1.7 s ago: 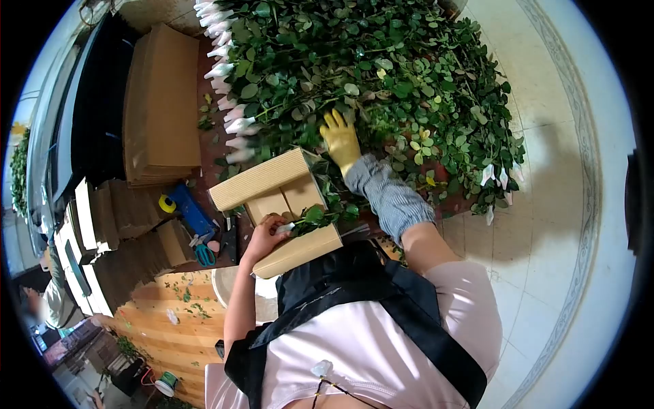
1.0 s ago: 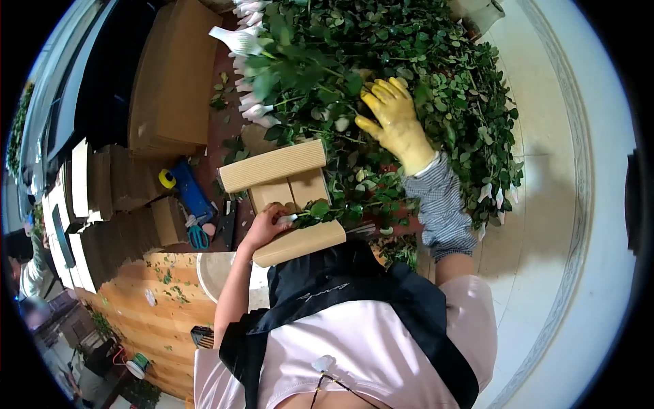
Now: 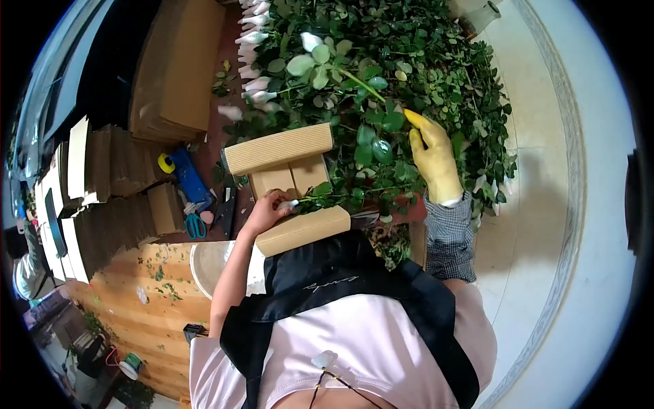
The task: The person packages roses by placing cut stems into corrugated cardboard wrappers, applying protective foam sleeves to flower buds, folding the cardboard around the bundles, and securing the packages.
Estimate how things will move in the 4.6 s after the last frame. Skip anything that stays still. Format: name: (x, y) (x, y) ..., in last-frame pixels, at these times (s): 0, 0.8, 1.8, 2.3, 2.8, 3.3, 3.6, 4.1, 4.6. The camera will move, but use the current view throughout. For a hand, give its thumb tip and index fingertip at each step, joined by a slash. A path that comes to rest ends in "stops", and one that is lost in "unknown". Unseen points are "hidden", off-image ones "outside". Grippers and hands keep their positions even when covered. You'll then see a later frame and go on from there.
long-stemmed rose: (360, 82) (333, 189) (333, 186) (333, 186) (333, 186) (333, 186) (333, 186) hidden hidden
long-stemmed rose: hidden hidden (324, 90) (322, 102) (344, 70) (335, 169) (331, 175) (330, 177) hidden
long-stemmed rose: hidden hidden hidden hidden hidden hidden (324, 92) (339, 89) (327, 169)
white foam bud sleeve: (311, 42) hidden (279, 199) (283, 198) (285, 199) (285, 196) hidden hidden hidden
left hand: (290, 209)/(287, 197) (281, 208)/(281, 186) (285, 205)/(276, 191) (287, 208)/(286, 188) (289, 213)/(288, 190) (284, 215)/(280, 192) (278, 201)/(278, 188) (280, 203)/(278, 189) (280, 203)/(274, 182)
right hand: (412, 131)/(405, 110) (364, 188)/(362, 175) (348, 81)/(346, 77) (343, 109)/(339, 105) (391, 82)/(381, 69) (369, 173)/(357, 167) (364, 175)/(361, 171) (371, 95)/(371, 88) (375, 167)/(369, 161)

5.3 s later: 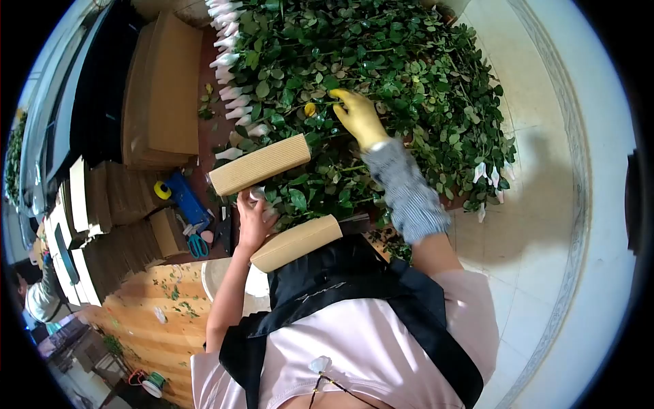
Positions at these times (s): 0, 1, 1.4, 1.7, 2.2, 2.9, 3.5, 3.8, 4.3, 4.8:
long-stemmed rose: (312, 102) (332, 59) (349, 31) (469, 71) (321, 190) (307, 176) stops
white foam bud sleeve: (281, 224) (281, 224) (281, 224) (281, 224) (281, 224) (281, 224) (281, 224) (281, 224) (278, 226) (234, 228)
left hand: (273, 216)/(263, 199) (276, 214)/(265, 194) (274, 215)/(265, 194) (275, 213)/(265, 194) (271, 213)/(263, 195) (276, 214)/(266, 196) (276, 214)/(265, 198) (249, 216)/(242, 205) (272, 232)/(264, 237) (219, 234)/(222, 234)
right hand: (334, 109)/(334, 91) (369, 72)/(370, 62) (395, 47)/(395, 33) (430, 53)/(433, 44) (358, 157)/(351, 155) (356, 168)/(341, 157) (347, 167)/(343, 158) (349, 173)/(343, 155) (293, 220)/(296, 219) (292, 219)/(294, 215)

